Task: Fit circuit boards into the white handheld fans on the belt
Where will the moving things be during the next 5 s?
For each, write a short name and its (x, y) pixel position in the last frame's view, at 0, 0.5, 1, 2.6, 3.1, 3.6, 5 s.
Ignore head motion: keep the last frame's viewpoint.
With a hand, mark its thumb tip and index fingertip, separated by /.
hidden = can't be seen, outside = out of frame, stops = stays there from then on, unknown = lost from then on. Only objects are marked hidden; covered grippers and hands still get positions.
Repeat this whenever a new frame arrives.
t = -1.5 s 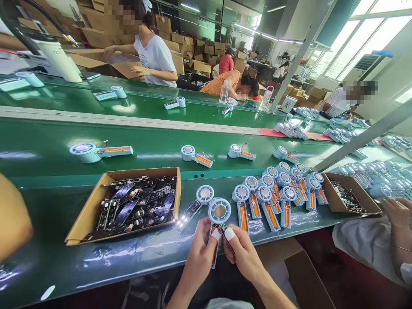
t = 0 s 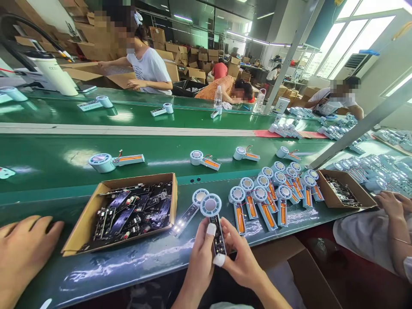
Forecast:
white handheld fan: (214, 220) (221, 211) (224, 207) (232, 133) (242, 140) stops
white handheld fan: (194, 206) (195, 207) (196, 207) (224, 139) (233, 141) stops
white handheld fan: (114, 161) (114, 161) (114, 161) (114, 161) (114, 161) hidden (208, 217)
white handheld fan: (203, 160) (203, 160) (203, 160) (203, 160) (205, 149) hidden (225, 207)
black circuit board: (218, 238) (224, 223) (226, 220) hidden (245, 145) stops
left hand: (212, 224)/(214, 217) (198, 224)/(199, 216) (193, 232)/(196, 215) unknown
right hand: (214, 256)/(217, 219) (225, 233)/(225, 210) (231, 235)/(228, 209) (231, 150)/(232, 146) (205, 160)/(206, 156) unknown

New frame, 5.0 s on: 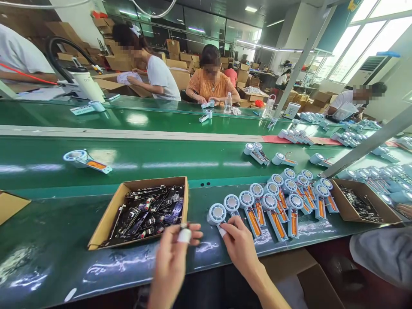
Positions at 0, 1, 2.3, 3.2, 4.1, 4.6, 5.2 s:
white handheld fan: (220, 222) (211, 226) (211, 227) (211, 227) (213, 234) (211, 233) (211, 232)
black circuit board: (183, 228) (193, 240) (202, 241) (201, 242) (201, 245) (198, 242) (192, 242)
left hand: (184, 226)/(185, 224) (206, 235)/(199, 234) (195, 250)/(207, 241) (195, 252)/(206, 243) (197, 250)/(199, 263) (197, 247)/(204, 245) (190, 252)/(208, 234)
right hand: (227, 230)/(217, 231) (210, 241)/(206, 239) (217, 239)/(213, 247) (212, 240)/(211, 247) (212, 240)/(209, 243) (221, 232)/(213, 230) (216, 243)/(207, 241)

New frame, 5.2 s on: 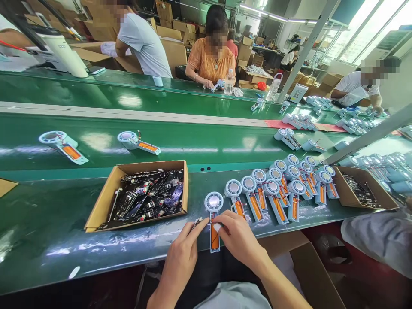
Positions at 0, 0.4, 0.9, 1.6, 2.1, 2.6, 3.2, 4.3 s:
black circuit board: (194, 225) (196, 226) (199, 227) (202, 226) (196, 231) (198, 227) (197, 232) (203, 230)
left hand: (192, 234)/(210, 218) (191, 236)/(209, 222) (200, 230)/(200, 222) (200, 230)/(206, 224) (198, 231)/(207, 227) (192, 235)/(208, 218) (200, 233)/(203, 223) (202, 232)/(212, 223)
right hand: (218, 226)/(210, 225) (213, 224)/(206, 220) (213, 221)/(205, 223) (212, 222)/(203, 222) (207, 225)/(202, 227) (218, 219)/(211, 221) (213, 224)/(205, 225) (215, 223)/(204, 225)

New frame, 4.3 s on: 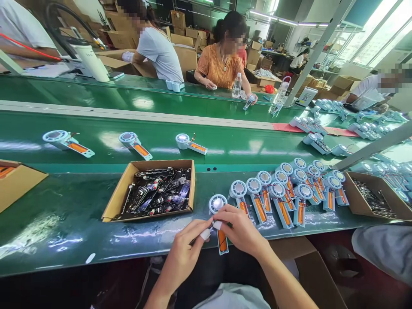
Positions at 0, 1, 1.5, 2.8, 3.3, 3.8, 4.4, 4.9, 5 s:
white handheld fan: (220, 218) (222, 222) (213, 219) hidden (212, 224) (211, 222) (215, 217) (216, 212) (215, 210)
black circuit board: (207, 228) (230, 245) (224, 242) (226, 242) (223, 240) (229, 236) (226, 227) (221, 232) (219, 228)
left hand: (206, 230)/(216, 222) (223, 229)/(226, 222) (219, 230)/(218, 213) unknown
right hand: (219, 223)/(208, 224) (219, 238)/(220, 235) (228, 222)/(226, 218) (223, 224)/(222, 247) (223, 227)/(221, 238) (229, 236)/(223, 229) (233, 237)/(225, 219) (228, 246)/(217, 214) (227, 245)/(216, 212)

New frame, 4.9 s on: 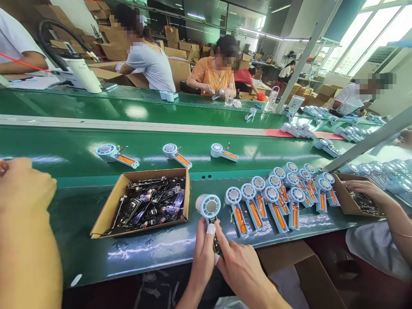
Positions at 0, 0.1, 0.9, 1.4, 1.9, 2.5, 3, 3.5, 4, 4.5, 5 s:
white handheld fan: (211, 220) (210, 217) (207, 207) stops
white handheld fan: (236, 208) (236, 208) (236, 208) (238, 208) (235, 207) (234, 225) (233, 220) (235, 219) (234, 220) stops
black circuit board: (216, 239) (214, 235) (198, 218) stops
black circuit board: hidden hidden hidden (162, 173) (244, 239) (206, 227) (216, 232) (217, 231) (221, 230) stops
left hand: (212, 224)/(211, 217) (211, 222)/(213, 218) (173, 191)/(176, 192) (154, 171)/(150, 173) (250, 238)/(245, 230) (218, 223)/(213, 219) (228, 228)/(227, 230) (223, 230)/(226, 239) (223, 231)/(228, 236) (220, 236)/(226, 242) (219, 237)/(226, 241)
right hand: (224, 254)/(213, 222) (223, 253)/(212, 220) (227, 244)/(224, 214) (254, 217)/(241, 213) (246, 216)/(239, 215) (231, 235)/(223, 234) (231, 231)/(221, 230) (231, 226)/(225, 229) (234, 229)/(226, 228) (234, 227)/(223, 226) (237, 223)/(229, 220)

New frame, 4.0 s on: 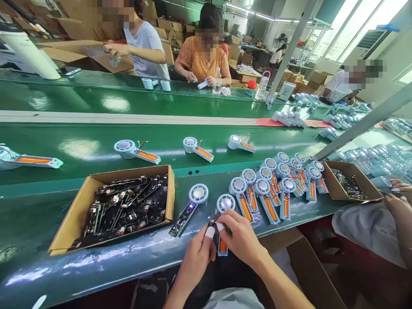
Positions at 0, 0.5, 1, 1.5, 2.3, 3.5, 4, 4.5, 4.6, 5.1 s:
black circuit board: (211, 227) (213, 228) (214, 228) (206, 232) (206, 234) (216, 238) (203, 232) (202, 236) (202, 235) (201, 230)
left hand: (212, 229)/(219, 232) (210, 234)/(216, 240) (209, 236)/(217, 238) (209, 231)/(213, 227) (210, 232)/(213, 223) (207, 252)/(226, 242) (206, 230)/(207, 222) (207, 232)/(212, 224) (208, 232)/(213, 224) (208, 228)/(215, 226)
right hand: (224, 225)/(215, 226) (224, 224)/(212, 223) (226, 220)/(218, 218) (223, 222)/(214, 225) (222, 222)/(220, 229) (222, 225)/(215, 230) (223, 221)/(216, 223) (222, 220)/(218, 225) (222, 220)/(217, 225) (220, 218)/(211, 222)

